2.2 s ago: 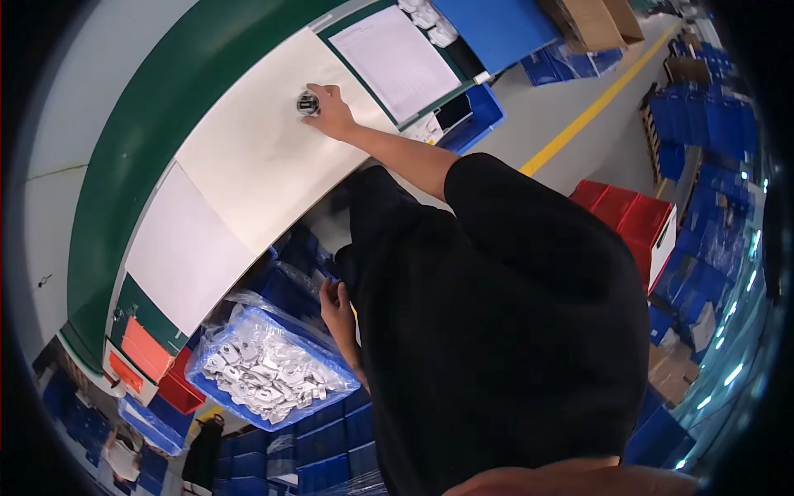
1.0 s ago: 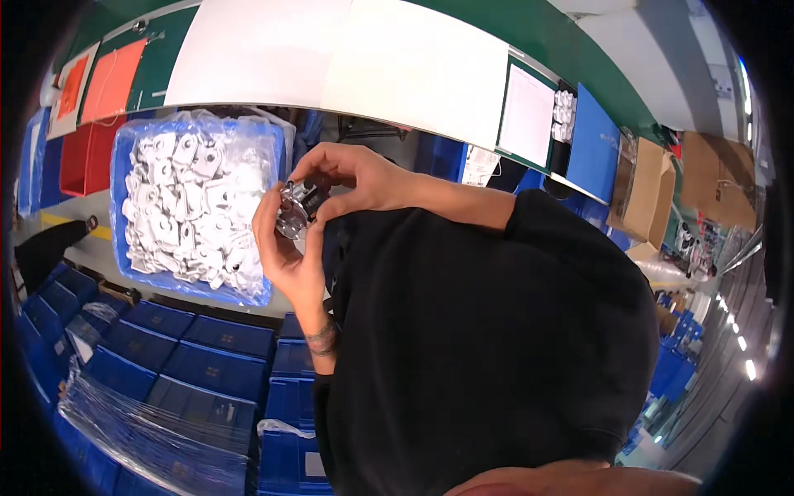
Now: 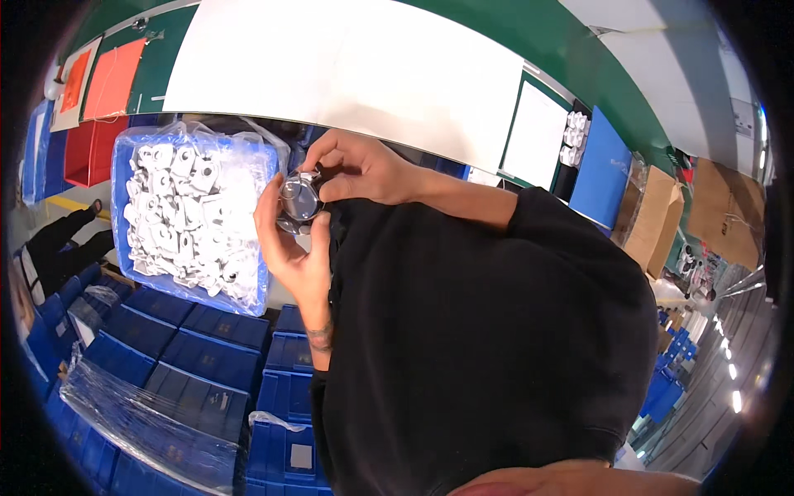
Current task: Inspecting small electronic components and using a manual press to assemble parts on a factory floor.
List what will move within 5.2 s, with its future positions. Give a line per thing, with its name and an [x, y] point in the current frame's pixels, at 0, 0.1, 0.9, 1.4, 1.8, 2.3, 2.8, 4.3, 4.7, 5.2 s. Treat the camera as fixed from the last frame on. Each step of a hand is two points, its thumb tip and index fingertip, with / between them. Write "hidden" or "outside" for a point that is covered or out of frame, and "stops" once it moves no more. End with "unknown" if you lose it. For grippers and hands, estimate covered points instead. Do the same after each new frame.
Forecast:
chrome hand tally counter: [299, 200] [305, 185] [307, 151] [312, 166] [315, 172] [322, 172] [328, 174] [322, 180] [320, 177] [329, 168]
left hand: [320, 214]/[274, 183] [333, 200]/[277, 171] [330, 175]/[275, 164] [333, 187]/[275, 179] [336, 188]/[278, 183] [346, 196]/[276, 189] [351, 199]/[282, 190] [353, 208]/[277, 189] [350, 204]/[276, 187] [356, 196]/[281, 179]
right hand: [324, 196]/[306, 169] [329, 178]/[313, 152] [331, 160]/[308, 117] [338, 171]/[313, 134] [344, 180]/[318, 133] [352, 185]/[334, 131] [356, 185]/[341, 131] [361, 175]/[361, 153] [356, 165]/[355, 148] [363, 172]/[336, 116]

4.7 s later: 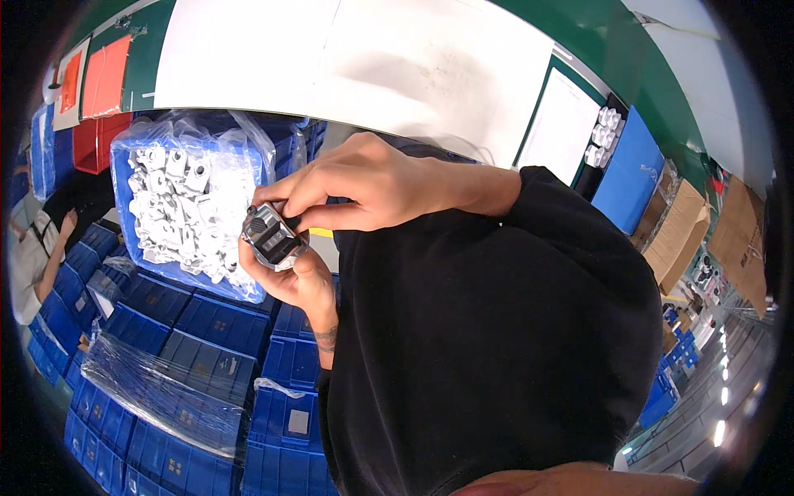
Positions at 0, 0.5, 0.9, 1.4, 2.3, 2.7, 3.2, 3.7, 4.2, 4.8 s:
chrome hand tally counter: [272, 236] [276, 231] [285, 229] [300, 219] [293, 210] stops
left hand: [303, 264]/[242, 227] [306, 261]/[243, 223] [316, 243]/[249, 223] [256, 236]/[268, 193] [265, 211]/[275, 187] [262, 210]/[275, 185] stops
right hand: [306, 224]/[299, 213] [310, 238]/[265, 191] [315, 248]/[270, 215] [320, 234]/[261, 190] [319, 207]/[305, 195] [317, 209]/[302, 197] [314, 211]/[301, 201] [309, 213]/[304, 194] [309, 212]/[309, 194] [315, 218]/[302, 210]

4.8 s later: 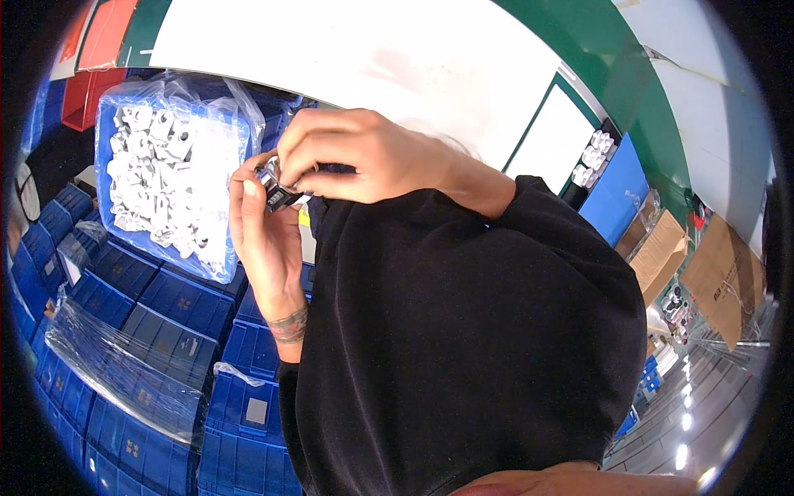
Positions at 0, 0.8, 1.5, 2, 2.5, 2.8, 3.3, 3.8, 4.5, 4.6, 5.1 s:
chrome hand tally counter: [279, 184] [280, 178] [276, 168] [274, 154] [258, 172] [254, 180] [240, 207] [243, 205] [236, 177] [237, 176] [256, 180]
left hand: [243, 182]/[265, 155] [265, 187]/[260, 151] [306, 180]/[229, 151] [301, 176]/[230, 148] [296, 194]/[219, 171] [285, 197]/[218, 175] [281, 200]/[189, 215] [283, 209]/[204, 200] [218, 225]/[255, 152] [220, 228]/[254, 154] [283, 229]/[266, 160]
right hand: [303, 194]/[292, 183] [314, 180]/[288, 165] [307, 161]/[293, 142] [309, 142]/[282, 121] [288, 186]/[272, 130] [274, 201]/[254, 147] [285, 234]/[261, 160] [286, 234]/[263, 172] [282, 212]/[265, 164] [284, 214]/[266, 167] [281, 196]/[268, 158]

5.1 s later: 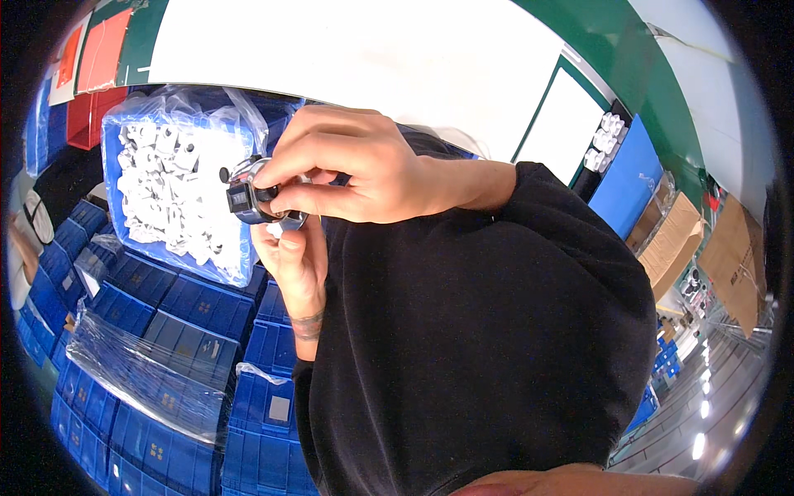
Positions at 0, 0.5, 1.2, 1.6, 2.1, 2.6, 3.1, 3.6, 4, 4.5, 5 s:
chrome hand tally counter: [256, 195] [252, 203] [256, 207] [260, 209] [260, 209] [263, 209] [267, 207] [265, 205] [286, 179] [328, 192] [331, 172]
left hand: [286, 240]/[267, 171] [304, 228]/[241, 187] [306, 230]/[241, 193] [315, 227]/[244, 189] [314, 226]/[244, 192] [318, 224]/[247, 192] [320, 222]/[249, 189] [315, 220]/[245, 190] [255, 214]/[273, 155] [300, 183]/[330, 171] [305, 162]/[332, 155]
right hand: [280, 210]/[263, 175] [283, 210]/[281, 181] [290, 211]/[278, 188] [296, 215]/[283, 182] [298, 212]/[280, 185] [307, 213]/[294, 186] [305, 208]/[292, 183] [302, 205]/[289, 181] [314, 184]/[310, 168] [338, 209]/[299, 180] [332, 193]/[313, 165]

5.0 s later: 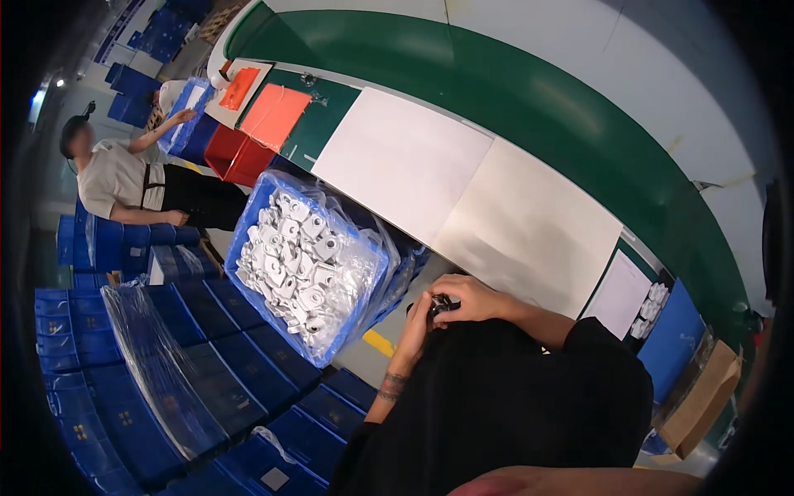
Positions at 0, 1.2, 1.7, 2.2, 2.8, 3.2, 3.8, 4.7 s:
chrome hand tally counter: [440, 306] [436, 287] [430, 289] [430, 288] [425, 294] [422, 289] [422, 298] [423, 287]
left hand: [424, 293]/[442, 296] [428, 294]/[425, 290] [432, 296]/[423, 292] [428, 292]/[424, 297] [427, 294]/[427, 298] [415, 301]/[395, 284] [418, 327]/[380, 270] [427, 317]/[397, 265]
right hand: [438, 319]/[432, 296] [430, 293]/[430, 280] [429, 288]/[425, 277] [427, 285]/[425, 274] [422, 285]/[420, 270] [419, 307]/[403, 266] [432, 324]/[415, 284] [440, 311]/[456, 279]

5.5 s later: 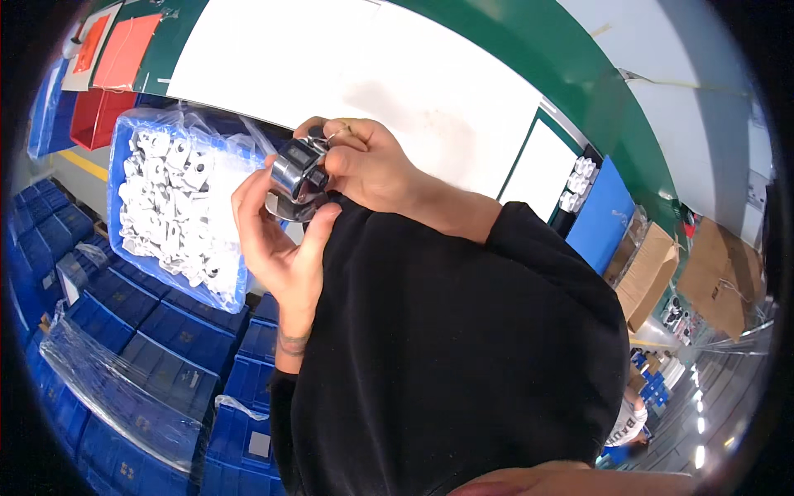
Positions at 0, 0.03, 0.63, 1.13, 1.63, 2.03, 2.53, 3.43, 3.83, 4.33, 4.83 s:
chrome hand tally counter: [300, 174] [297, 178] [223, 295] [208, 328] [235, 295] [243, 253] [366, 173] [472, 78] [435, 58] [381, 62] [385, 83]
left hand: [338, 211]/[271, 173] [334, 212]/[266, 177] [241, 293]/[200, 320] [223, 317]/[196, 349] [259, 296]/[217, 286] [271, 261]/[235, 232] [391, 197]/[348, 127] [485, 115]/[458, 39] [442, 90]/[423, 27] [390, 85]/[380, 34] [368, 78]/[385, 49]
right hand: [330, 156]/[329, 156] [327, 157]/[320, 156] [237, 274]/[196, 221] [228, 332]/[190, 292] [252, 294]/[243, 282] [261, 263]/[251, 250] [397, 155]/[398, 156] [511, 71]/[513, 77] [467, 42]/[468, 50] [402, 39]/[404, 47] [397, 49]/[395, 49]

